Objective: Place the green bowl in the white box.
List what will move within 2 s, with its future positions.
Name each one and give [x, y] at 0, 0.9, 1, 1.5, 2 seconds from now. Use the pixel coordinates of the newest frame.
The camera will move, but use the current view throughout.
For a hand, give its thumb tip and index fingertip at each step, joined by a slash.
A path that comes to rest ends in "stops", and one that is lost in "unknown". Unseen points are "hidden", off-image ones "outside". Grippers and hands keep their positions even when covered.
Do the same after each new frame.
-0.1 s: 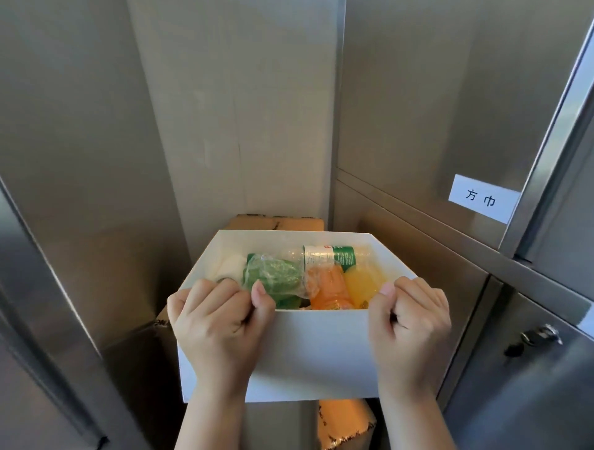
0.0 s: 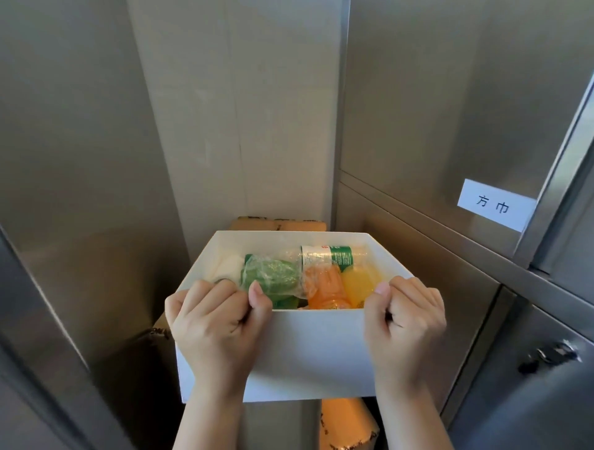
white box filled with items: [295, 314] [284, 232] [284, 227] [281, 209] [282, 208]
left hand: [242, 274]/[240, 324] [250, 217]/[252, 240] [251, 213]/[252, 233] [258, 197]/[257, 213] [261, 200]/[260, 213]
right hand: [390, 276]/[377, 313] [321, 210]/[320, 232] [318, 205]/[317, 226] [313, 190]/[312, 208] [310, 193]/[311, 206]

